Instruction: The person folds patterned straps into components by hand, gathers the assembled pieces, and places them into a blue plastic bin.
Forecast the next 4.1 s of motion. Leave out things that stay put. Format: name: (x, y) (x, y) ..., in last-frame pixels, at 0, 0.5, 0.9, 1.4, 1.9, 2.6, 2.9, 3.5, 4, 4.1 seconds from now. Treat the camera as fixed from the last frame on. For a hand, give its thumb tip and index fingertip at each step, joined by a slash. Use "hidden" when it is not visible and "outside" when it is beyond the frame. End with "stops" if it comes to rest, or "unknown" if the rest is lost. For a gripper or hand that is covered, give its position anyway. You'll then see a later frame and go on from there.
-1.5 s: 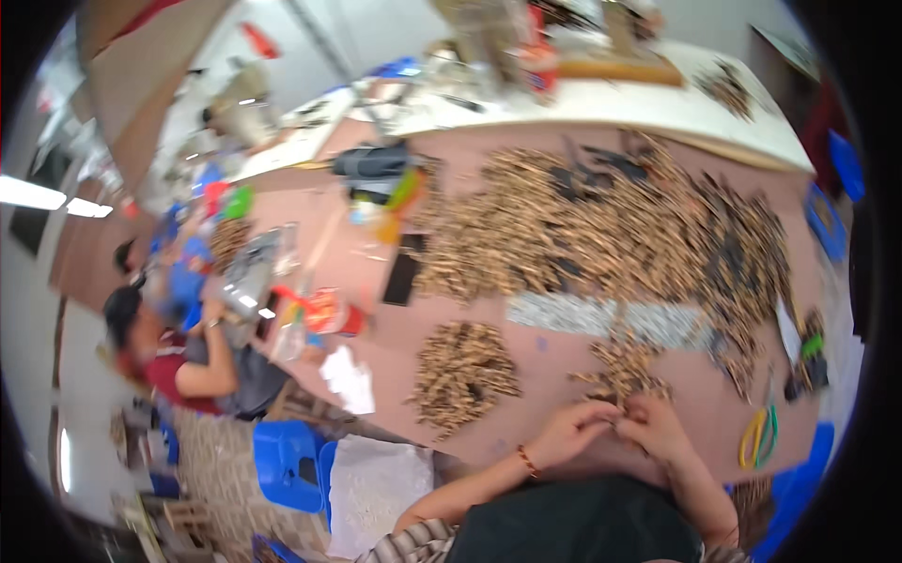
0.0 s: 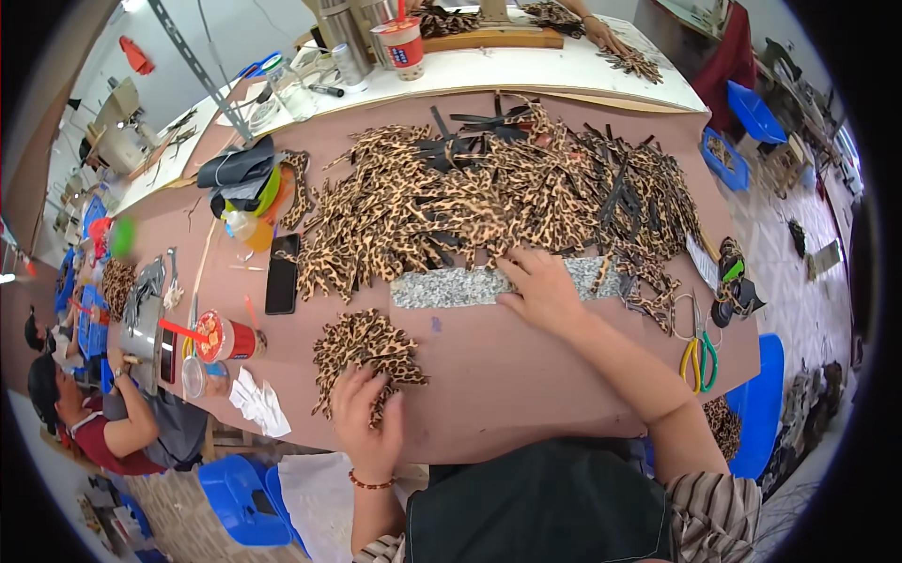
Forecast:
leopard-print sandal upper: (496, 242) (502, 258) (499, 258) (520, 333) (522, 334) (534, 349) (506, 347) (504, 324) (493, 319) (493, 320)
short leopard-print strap: hidden hidden hidden hidden (626, 293) (605, 371) (545, 342) (580, 359) (578, 366) (572, 370)
left hand: (396, 396)/(381, 379) (498, 320)/(500, 297) (500, 304)/(499, 299) (472, 383)/(472, 371) (519, 371)/(517, 357) (533, 408)/(537, 396) (520, 413)/(521, 389) (522, 396)/(527, 376) (517, 381)/(516, 364) (513, 379)/(513, 361)
right hand: (505, 296)/(506, 275) (540, 339)/(529, 324) (585, 343)/(585, 335) (638, 319)/(638, 312) (632, 308)/(634, 300) (593, 329)/(587, 334) (544, 302)/(527, 306) (573, 320)/(547, 329) (572, 351)/(557, 354) (560, 360)/(552, 359)

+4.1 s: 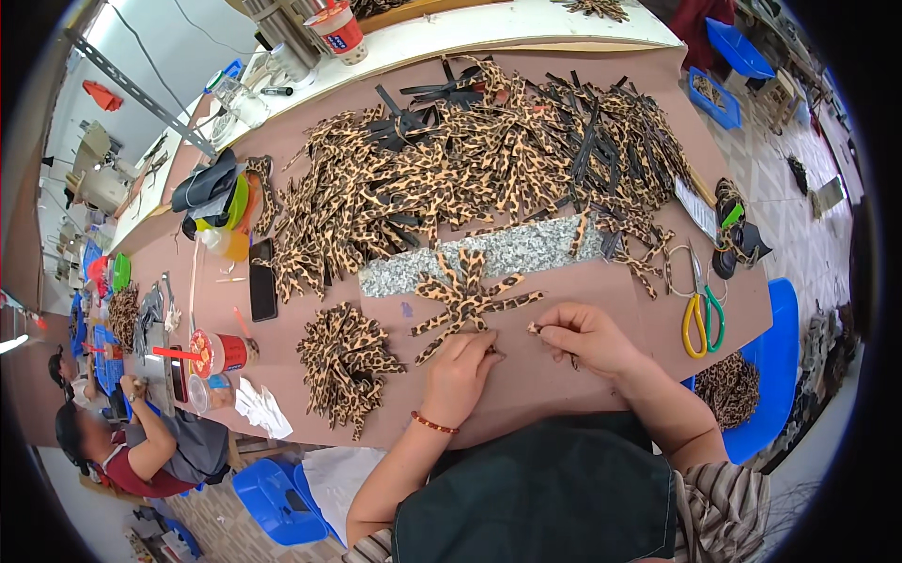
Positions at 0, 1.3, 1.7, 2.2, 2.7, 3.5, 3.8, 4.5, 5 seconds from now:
leopard-print sandal upper: (468, 297) (466, 294) (476, 289) (486, 298) (488, 299) (490, 297) (322, 336) (343, 350) hidden
short leopard-print strap: (558, 343) (512, 352) (515, 352) (522, 358) (532, 359) (484, 359) (335, 413) hidden hidden
bunch of leopard-print sandal uppers: hidden hidden hidden hidden hidden hidden (322, 236) (342, 198) (432, 247)
left hand: (497, 357)/(493, 339) (480, 352)/(480, 344) (488, 355)/(482, 345) (497, 364)/(493, 350) (496, 367)/(492, 349) (464, 369)/(446, 359) (319, 428)/(290, 429) (369, 369)/(328, 341) (327, 362)/(298, 343)
right hand: (544, 333)/(536, 333) (503, 341)/(500, 342) (502, 346)/(504, 348) (513, 361)/(517, 357) (497, 361)/(508, 362) (498, 340)/(511, 341) (350, 389)/(366, 376) (356, 216)/(335, 203) (496, 242)/(454, 247)

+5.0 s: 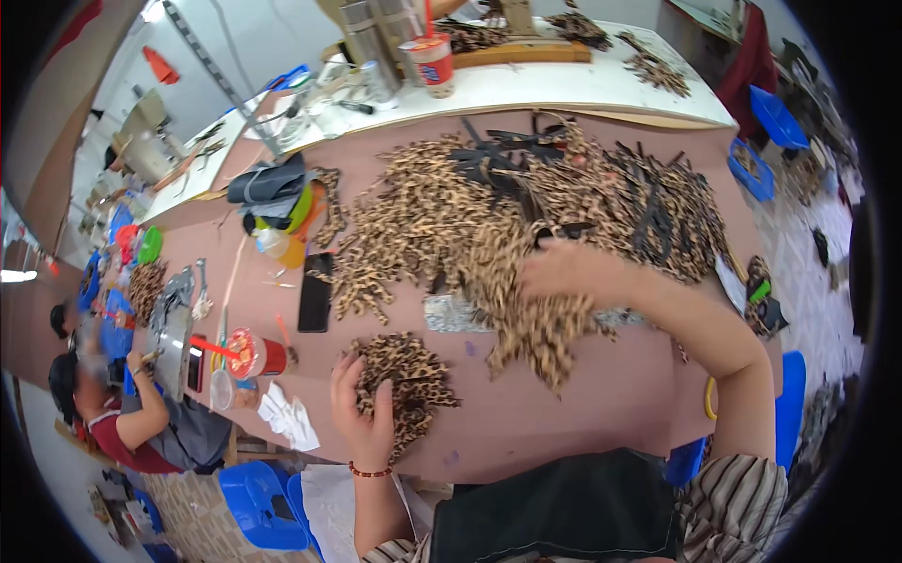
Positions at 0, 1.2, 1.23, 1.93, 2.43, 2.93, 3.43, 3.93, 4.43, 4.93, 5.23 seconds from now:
leopard-print sandal upper: (541, 332) (547, 355) (546, 356) (560, 353) (563, 356) (567, 361) (562, 359) stops
short leopard-print strap: hidden (650, 315) (649, 315) (584, 415) (577, 423) (584, 436) (560, 426) (554, 435) (569, 429) stops
short leopard-print strap: hidden hidden hidden hidden hidden hidden hidden hidden (664, 323) (662, 323) (633, 367)
left hand: (387, 386)/(362, 363) (527, 423)/(526, 398) (527, 423)/(526, 399) (550, 426)/(551, 405) (558, 428)/(556, 411) (558, 431)/(560, 413) (536, 421)/(525, 409) (535, 416)/(533, 404) (548, 428)/(557, 410) stops
right hand: (564, 297)/(528, 296) (659, 320)/(652, 309) (659, 318)/(652, 308) (586, 412)/(587, 413) (576, 421)/(576, 426) (564, 420)/(564, 421) (560, 414)/(564, 418) (570, 428)/(571, 430) (669, 329)/(674, 324) (666, 330)/(674, 325) (643, 372)/(644, 369)

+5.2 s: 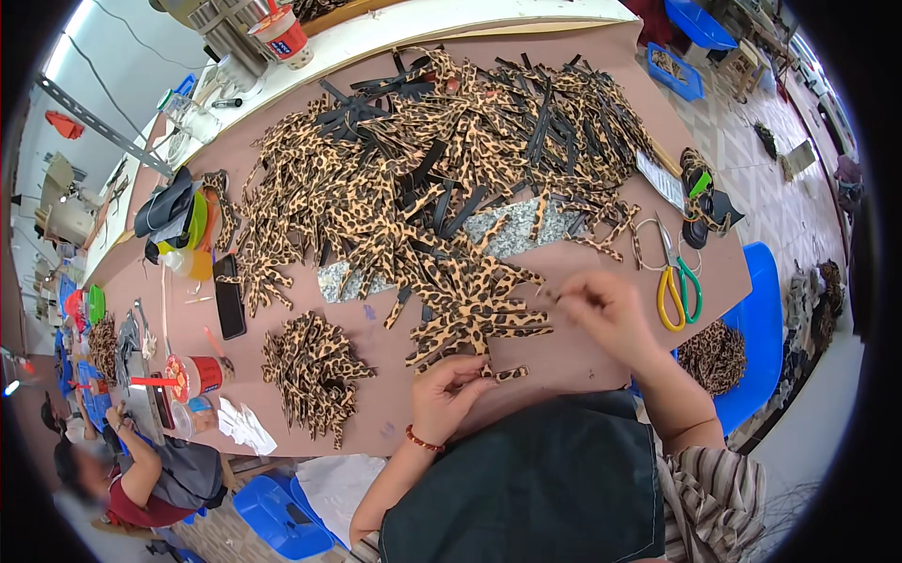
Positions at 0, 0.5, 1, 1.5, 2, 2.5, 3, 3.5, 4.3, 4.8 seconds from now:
leopard-print sandal upper: (474, 310) (470, 312) (471, 310) (474, 311) (478, 306) (475, 303) (470, 308) (479, 323) (229, 357) (309, 363)
short leopard-print strap: (554, 296) (496, 371) (496, 374) (495, 372) (523, 370) (530, 369) (475, 376) (479, 383) (213, 416) hidden
left hand: (486, 379)/(482, 361) (478, 373)/(473, 364) (481, 381)/(473, 364) (483, 378)/(475, 363) (498, 372)/(494, 360) (494, 367)/(494, 352) (461, 380)/(444, 372) (446, 400)/(435, 386) (233, 410)/(220, 385) (347, 413)/(310, 389)
right hand: (567, 299)/(568, 295) (499, 364)/(497, 369) (497, 371)/(497, 371) (498, 368)/(492, 370) (504, 361)/(514, 368) (499, 357)/(503, 343) (477, 357)/(494, 359) (507, 381)/(520, 360) (530, 348)/(537, 344) (516, 352)/(523, 345)

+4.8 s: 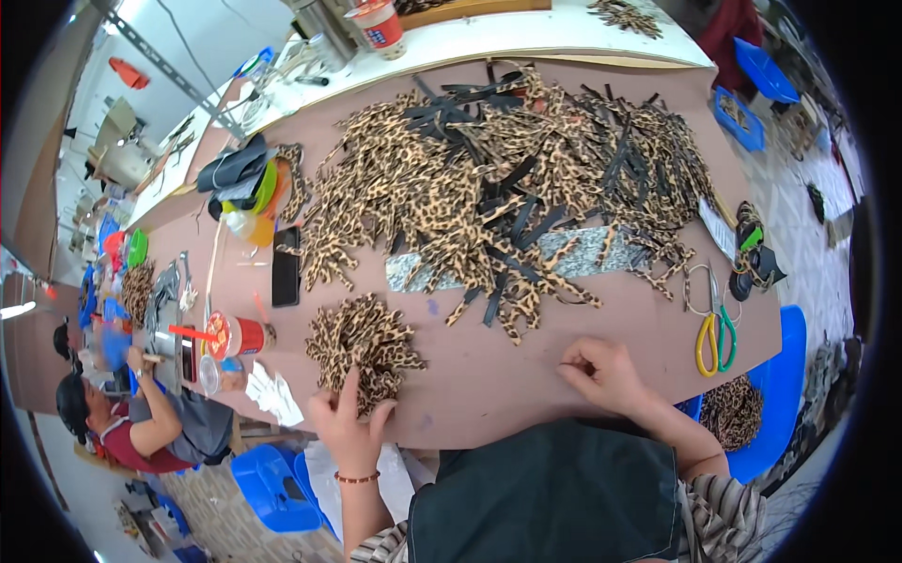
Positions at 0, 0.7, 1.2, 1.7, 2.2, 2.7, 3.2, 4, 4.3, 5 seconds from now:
leopard-print sandal upper: (458, 256) (472, 240) (491, 322) (488, 322) (488, 320) (487, 321) (488, 319) (488, 319) (487, 320) (485, 312)
short leopard-print strap: hidden hidden (637, 263) (585, 342) (536, 359) (522, 369) (524, 368) (522, 370) (522, 368) (505, 371)
left hand: (388, 400)/(359, 371) (511, 263)/(514, 239) (492, 409)/(506, 387) (525, 377)/(521, 361) (517, 372)/(519, 363) (515, 382)/(518, 358) (518, 379)/(521, 354) (523, 379)/(519, 354) (520, 385)/(513, 362) (496, 382)/(488, 370)
right hand: (564, 368)/(571, 363) (604, 341)/(611, 335) (644, 278)/(647, 271) (582, 346)/(589, 339) (547, 357)/(545, 354) (539, 363)/(537, 360) (540, 362)/(545, 358) (533, 371)/(536, 367) (532, 371)/(536, 359) (509, 361)/(522, 358)

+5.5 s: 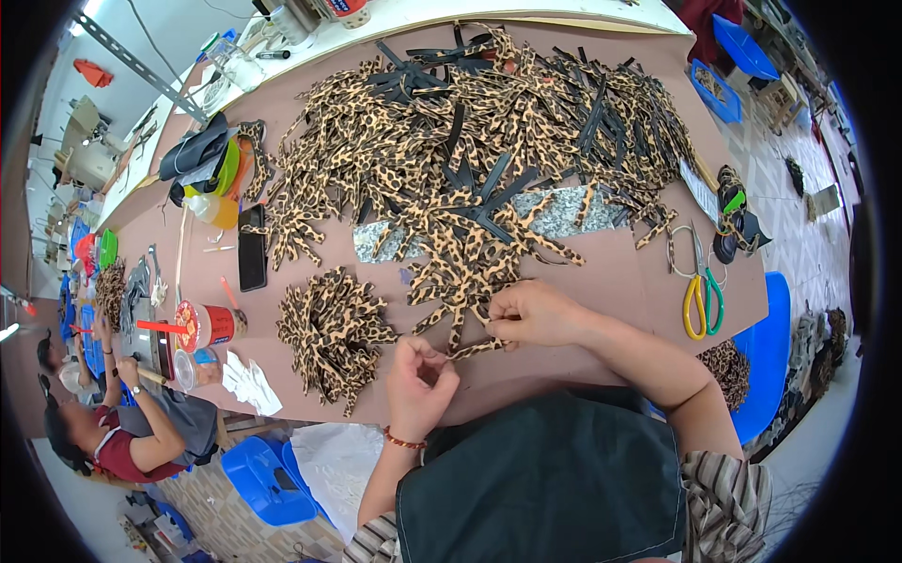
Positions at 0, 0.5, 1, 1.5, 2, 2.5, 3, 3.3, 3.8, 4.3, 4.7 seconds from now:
leopard-print sandal upper: (464, 279) (473, 320) (330, 321) hidden hidden hidden hidden hidden hidden hidden hidden
short leopard-print strap: (475, 348) (491, 383) hidden hidden hidden hidden hidden hidden hidden hidden hidden
leopard-print sandal upper: hidden hidden (479, 234) (486, 221) (483, 260) (518, 292) (524, 297) stops
short leopard-print strap: hidden hidden hidden hidden (622, 220) (569, 321) (553, 355) (549, 355) (548, 357) (563, 362) (549, 358)
left hand: (451, 364)/(433, 355) (452, 338)/(466, 294) (323, 374)/(317, 327) (501, 257)/(522, 239) (484, 328)/(491, 316) (531, 361)/(535, 339) (532, 355)/(529, 340) (535, 361)/(530, 344) stops
right hand: (492, 330)/(503, 333) (501, 368)/(507, 362) (536, 333)/(536, 326) (568, 328)/(570, 317) (643, 227)/(644, 219) (579, 326)/(577, 318) (549, 344)/(546, 349) (558, 347)/(557, 347) (551, 351)/(551, 351) (544, 349)/(548, 345) (543, 350)/(550, 334)

